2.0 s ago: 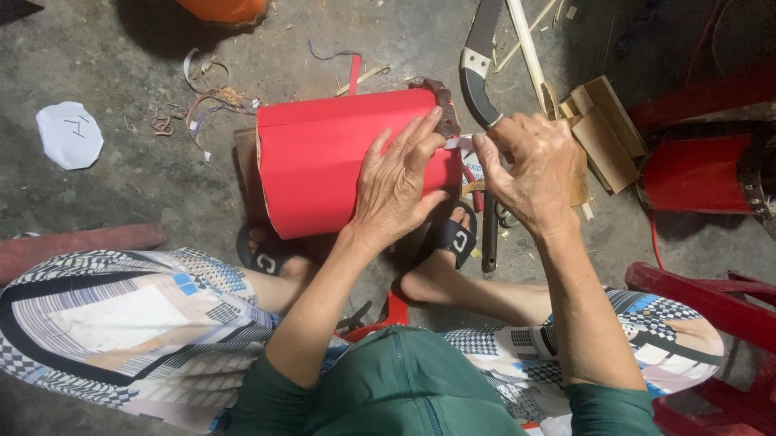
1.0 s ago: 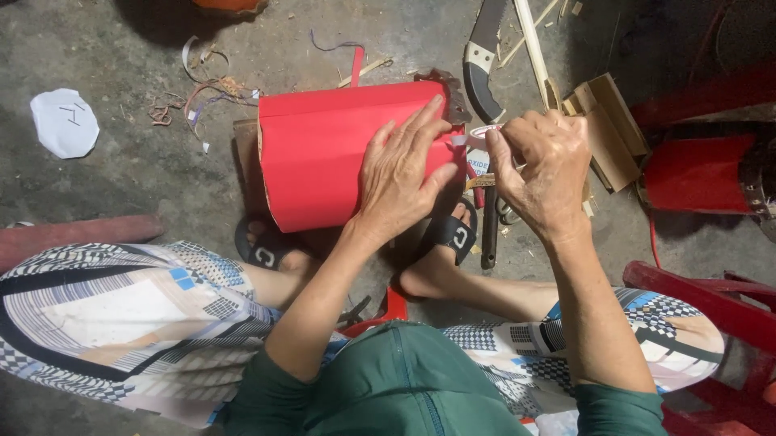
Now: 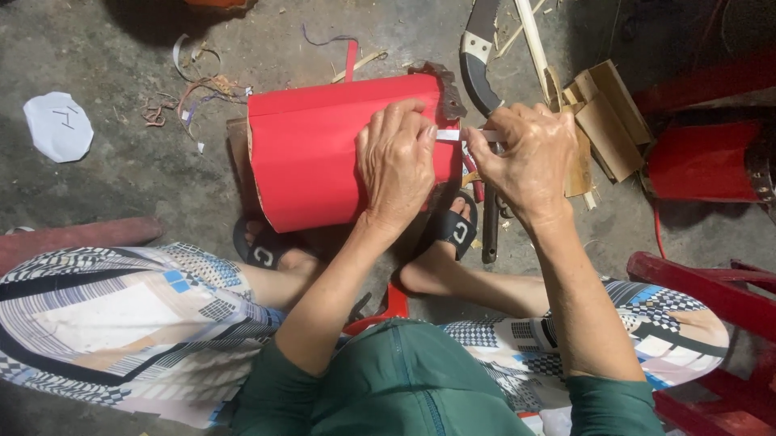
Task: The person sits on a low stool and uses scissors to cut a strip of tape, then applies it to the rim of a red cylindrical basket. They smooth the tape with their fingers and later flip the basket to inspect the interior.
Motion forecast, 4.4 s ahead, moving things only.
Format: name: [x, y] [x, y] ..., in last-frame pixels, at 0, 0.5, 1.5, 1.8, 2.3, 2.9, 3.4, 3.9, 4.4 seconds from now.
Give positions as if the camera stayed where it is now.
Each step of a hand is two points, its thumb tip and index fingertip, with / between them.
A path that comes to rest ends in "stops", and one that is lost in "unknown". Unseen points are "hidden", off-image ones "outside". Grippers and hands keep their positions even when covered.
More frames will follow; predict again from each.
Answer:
metal scissors: [504, 208] [504, 208] [504, 208] [504, 208] [504, 208] [504, 208] [532, 182] [492, 259] [476, 209]
left hand: [430, 130]/[428, 137] [442, 132]/[433, 137] [438, 133]/[428, 139] [436, 137]/[428, 123] [427, 147]/[442, 139] [425, 145]/[445, 134] stops
right hand: [477, 128]/[493, 144] [475, 128]/[495, 141] [471, 126]/[493, 138] [472, 127]/[488, 140] [461, 141]/[473, 136] [539, 201]/[537, 199] [522, 196]/[522, 200] [462, 262]/[475, 253] [445, 234]/[466, 232]

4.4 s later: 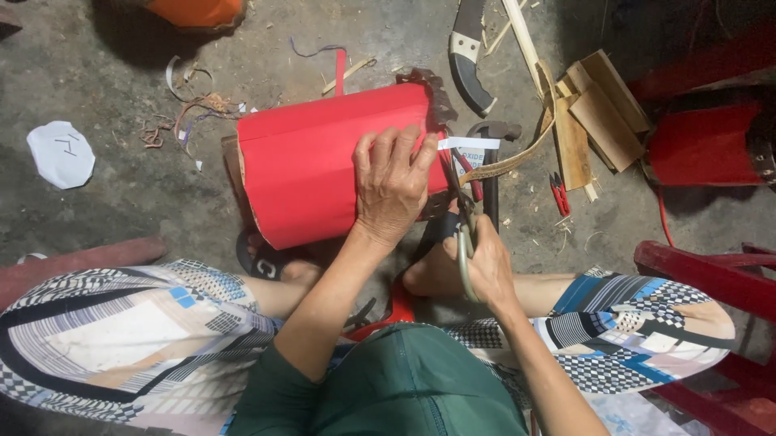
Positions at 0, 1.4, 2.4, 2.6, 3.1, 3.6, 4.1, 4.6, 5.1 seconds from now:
roll of white tape: [478, 143] [520, 128] [546, 129] stops
metal scissors: [462, 218] [520, 175] [513, 208] stops
left hand: [414, 150]/[431, 140] [405, 153]/[420, 143] stops
right hand: [441, 239]/[464, 235] [508, 185]/[518, 188] [464, 123]/[455, 122] [435, 130]/[443, 122] [448, 127]/[447, 132] [447, 131]/[446, 126] [462, 131]/[452, 133] [445, 136]/[451, 134] [442, 134]/[451, 133]

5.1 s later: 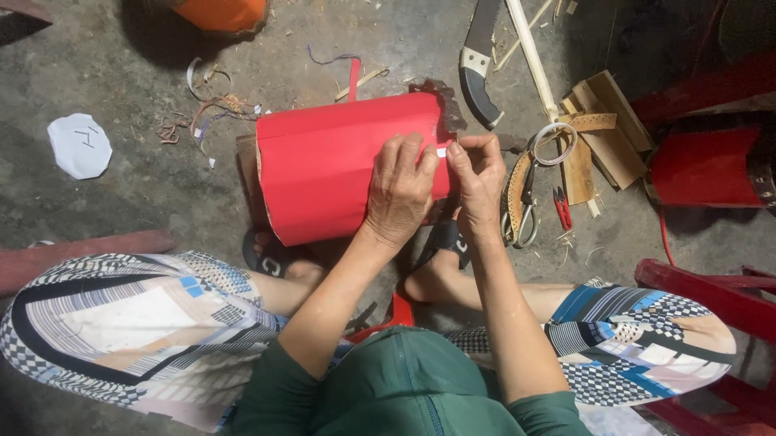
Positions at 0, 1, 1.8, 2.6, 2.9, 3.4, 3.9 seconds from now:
left hand: [419, 157]/[430, 151] [416, 165]/[433, 145] [416, 164]/[432, 147] [420, 161]/[427, 156] [411, 167]/[426, 157] [419, 167]/[419, 164] [419, 167]/[419, 164]
right hand: [451, 143]/[460, 143] [436, 148]/[461, 146] [451, 144]/[458, 151] [496, 119]/[496, 111] [454, 151]/[450, 144] [441, 158]/[447, 153] [444, 158]/[445, 153]

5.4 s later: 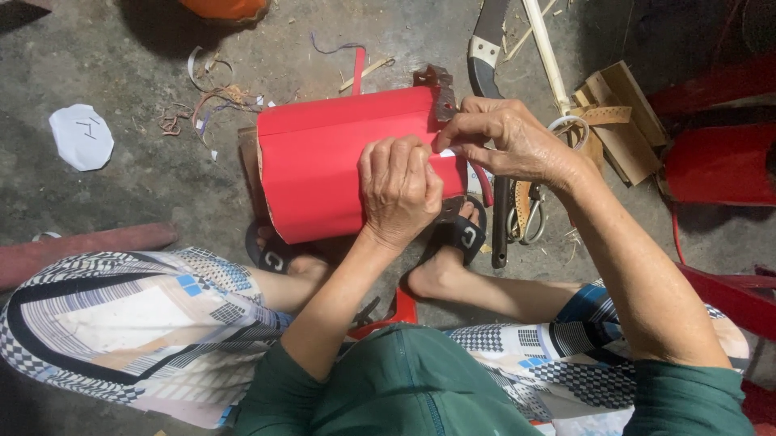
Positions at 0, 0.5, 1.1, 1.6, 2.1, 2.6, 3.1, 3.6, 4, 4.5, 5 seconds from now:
right hand: [450, 150]/[442, 149] [448, 148]/[443, 150] [452, 147]/[446, 148] [452, 146]/[442, 147] [453, 146]/[442, 147] [449, 144]/[445, 144] [438, 143]/[450, 144] [440, 144]/[454, 144] [462, 146]/[472, 146] [444, 140]/[458, 146] [465, 142]/[473, 145]

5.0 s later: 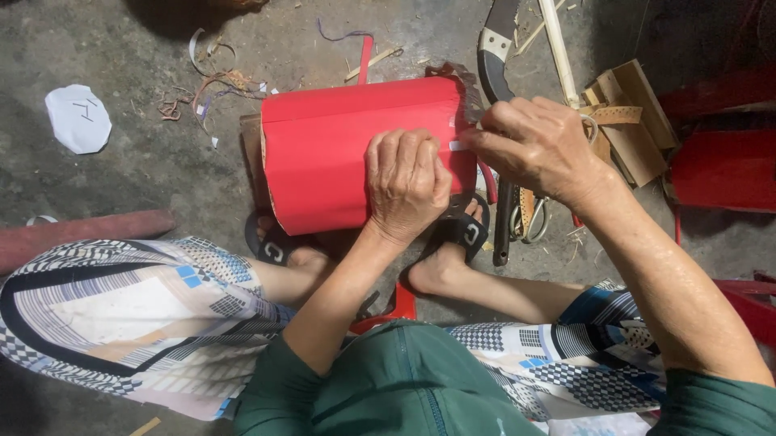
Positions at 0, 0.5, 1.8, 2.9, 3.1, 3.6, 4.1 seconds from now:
right hand: [475, 137]/[484, 140] [443, 137]/[459, 136] [488, 136]/[498, 140] [470, 136]/[476, 142] [482, 131]/[483, 138] [510, 139]/[515, 133] [462, 102]/[471, 86]

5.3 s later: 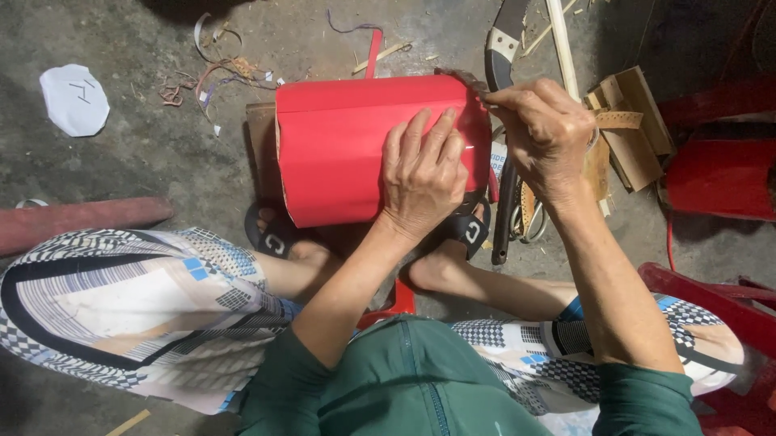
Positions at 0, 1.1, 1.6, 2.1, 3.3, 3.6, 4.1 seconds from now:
left hand: [449, 152]/[454, 135] [453, 148]/[457, 132] [451, 149]/[455, 136] [447, 147]/[455, 130] [449, 134]/[457, 118] [448, 137]/[469, 111] [452, 137]/[470, 126]
right hand: [494, 95]/[490, 101] [493, 138]/[481, 143] [528, 153]/[490, 126] [529, 108]/[505, 56] [482, 114]/[481, 117] [480, 122]/[479, 125] [476, 134]/[476, 130]

